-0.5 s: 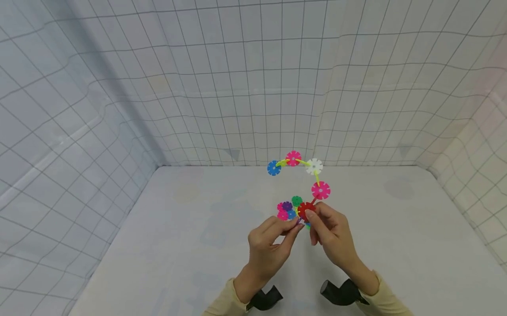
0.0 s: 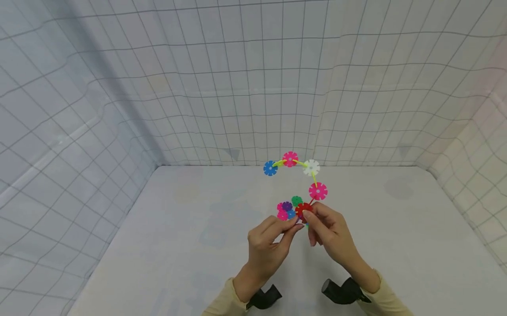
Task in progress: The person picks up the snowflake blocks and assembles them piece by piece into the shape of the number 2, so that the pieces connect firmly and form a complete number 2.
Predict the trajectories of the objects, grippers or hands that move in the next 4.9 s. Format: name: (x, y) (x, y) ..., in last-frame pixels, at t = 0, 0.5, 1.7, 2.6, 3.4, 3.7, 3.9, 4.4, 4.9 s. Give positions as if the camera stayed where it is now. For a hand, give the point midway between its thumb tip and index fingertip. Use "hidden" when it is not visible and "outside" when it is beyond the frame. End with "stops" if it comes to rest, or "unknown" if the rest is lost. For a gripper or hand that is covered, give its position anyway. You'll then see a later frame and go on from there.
multicolored snowflake block chain: (318, 191) (316, 188) (337, 175) (343, 177) (337, 178) (335, 179) (333, 181) (332, 184) (331, 187)
purple snowflake block: (299, 221) (297, 219) (322, 209) (332, 213) (328, 217) (324, 219) (322, 219) (317, 222) (312, 224)
pink snowflake block: (283, 216) (283, 216) (283, 215) (306, 232) (314, 240) (316, 239) (315, 239) (313, 238) (307, 237)
left hand: (291, 223) (291, 224) (275, 215) (294, 231) (302, 240) (303, 238) (303, 238) (302, 236) (295, 233)
right hand: (299, 221) (298, 216) (322, 203) (328, 203) (323, 205) (320, 207) (318, 208) (316, 215) (311, 218)

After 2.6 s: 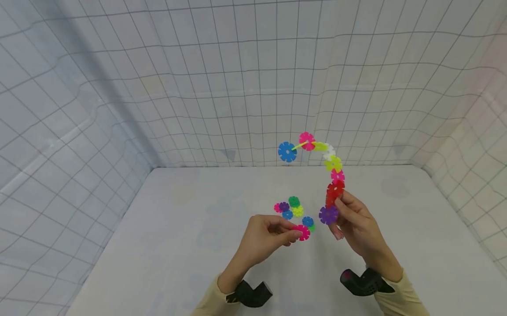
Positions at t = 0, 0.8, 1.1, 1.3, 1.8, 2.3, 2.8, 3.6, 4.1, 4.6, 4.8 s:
multicolored snowflake block chain: (338, 177) (332, 178) (330, 180) (328, 182) (327, 184) (326, 187) (323, 190) (315, 181) (310, 177) (333, 162) (337, 160)
purple snowflake block: (328, 214) (323, 218) (320, 220) (317, 220) (313, 223) (307, 225) (303, 226) (299, 218) (298, 214) (319, 196) (323, 194)
pink snowflake block: (302, 233) (310, 241) (312, 240) (311, 240) (309, 239) (303, 239) (299, 236) (294, 228) (293, 225) (313, 206) (317, 205)
left hand: (291, 233) (298, 241) (299, 239) (299, 240) (298, 237) (291, 234) (288, 231) (283, 225) (282, 222) (274, 208) (275, 207)
right hand: (324, 203) (318, 206) (315, 208) (313, 209) (311, 216) (307, 219) (303, 221) (296, 221) (290, 232) (309, 215) (314, 212)

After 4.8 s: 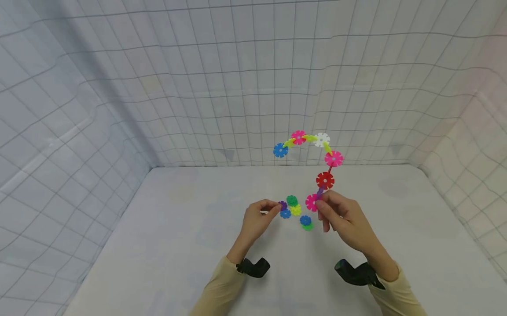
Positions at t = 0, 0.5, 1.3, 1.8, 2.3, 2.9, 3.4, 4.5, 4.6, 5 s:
multicolored snowflake block chain: (334, 159) (332, 158) (329, 160) (329, 160) (326, 161) (327, 161) (327, 163) (330, 170) stops
purple snowflake block: (320, 192) (319, 193) (317, 194) (317, 194) (314, 194) (312, 194) (309, 196) (309, 201) stops
pink snowflake block: (314, 203) (313, 202) (311, 203) (311, 203) (308, 204) (306, 204) (304, 204) (301, 209) stops
purple snowflake block: (283, 205) (282, 205) (278, 207) (274, 208) (282, 203) (294, 211) (296, 213) (294, 217) stops
left hand: (272, 206) (275, 206) (270, 207) (266, 207) (271, 205) (282, 215) (284, 217) (286, 222) stops
right hand: (310, 210) (310, 210) (308, 210) (308, 210) (304, 210) (302, 210) (298, 211) (297, 218) stops

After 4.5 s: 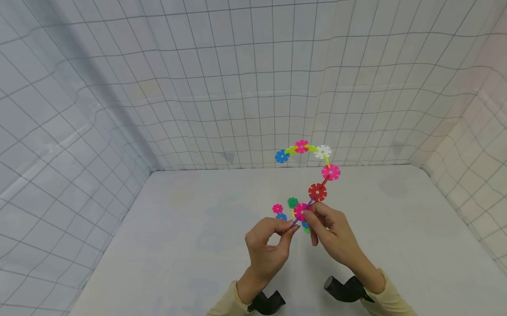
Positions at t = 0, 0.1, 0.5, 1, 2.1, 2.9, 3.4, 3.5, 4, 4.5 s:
left hand: (287, 225) (287, 225) (287, 226) (288, 225) (278, 212) (275, 216) (274, 222) stops

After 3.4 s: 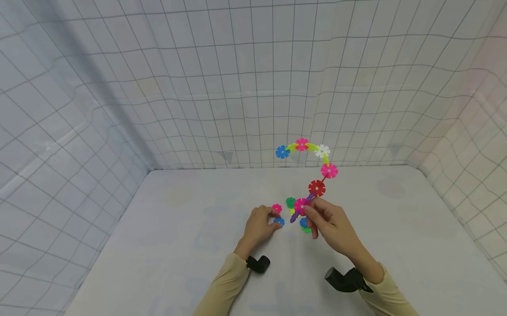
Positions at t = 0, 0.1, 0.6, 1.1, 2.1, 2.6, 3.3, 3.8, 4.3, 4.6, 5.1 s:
multicolored snowflake block chain: (329, 170) (329, 170) (329, 171) (333, 168) (340, 167) (343, 168) (343, 169) (337, 166) (341, 170) stops
purple snowflake block: (310, 197) (310, 198) (310, 199) (313, 197) (319, 195) (320, 196) (320, 195) (320, 197) (317, 200) stops
blue snowflake block: (279, 221) (279, 222) (278, 225) (280, 226) (291, 226) (291, 225) (292, 225) (291, 229) (289, 229) stops
left hand: (272, 221) (272, 222) (271, 224) (272, 224) (279, 226) (279, 225) (280, 226) (280, 231) (278, 230) stops

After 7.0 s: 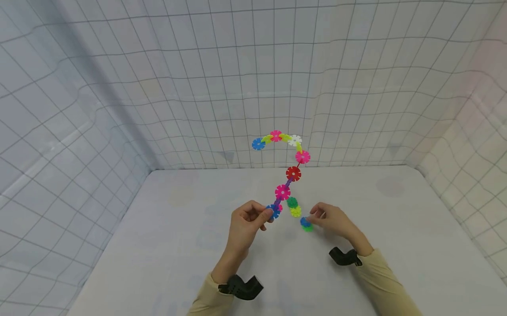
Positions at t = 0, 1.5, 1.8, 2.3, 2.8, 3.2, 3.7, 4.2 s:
multicolored snowflake block chain: (303, 156) (304, 162) (305, 164) (312, 167) (317, 170) (319, 172) (318, 170) (310, 164)
purple snowflake block: (288, 183) (287, 188) (288, 188) (294, 192) (297, 195) (299, 200) (298, 198) (290, 192)
pink snowflake block: (283, 192) (281, 197) (282, 197) (287, 201) (290, 205) (292, 209) (290, 207) (282, 202)
purple snowflake block: (277, 203) (275, 206) (276, 208) (280, 211) (283, 214) (284, 220) (283, 217) (275, 212)
blue snowflake block: (273, 211) (269, 216) (271, 218) (275, 221) (277, 224) (277, 228) (277, 226) (270, 221)
blue snowflake block: (306, 222) (296, 222) (291, 216) (290, 219) (288, 223) (286, 227) (287, 224) (282, 219)
left hand: (263, 212) (259, 217) (261, 218) (265, 221) (266, 224) (266, 227) (266, 226) (260, 222)
right hand: (300, 218) (293, 221) (290, 218) (288, 223) (286, 228) (288, 233) (287, 232) (296, 211)

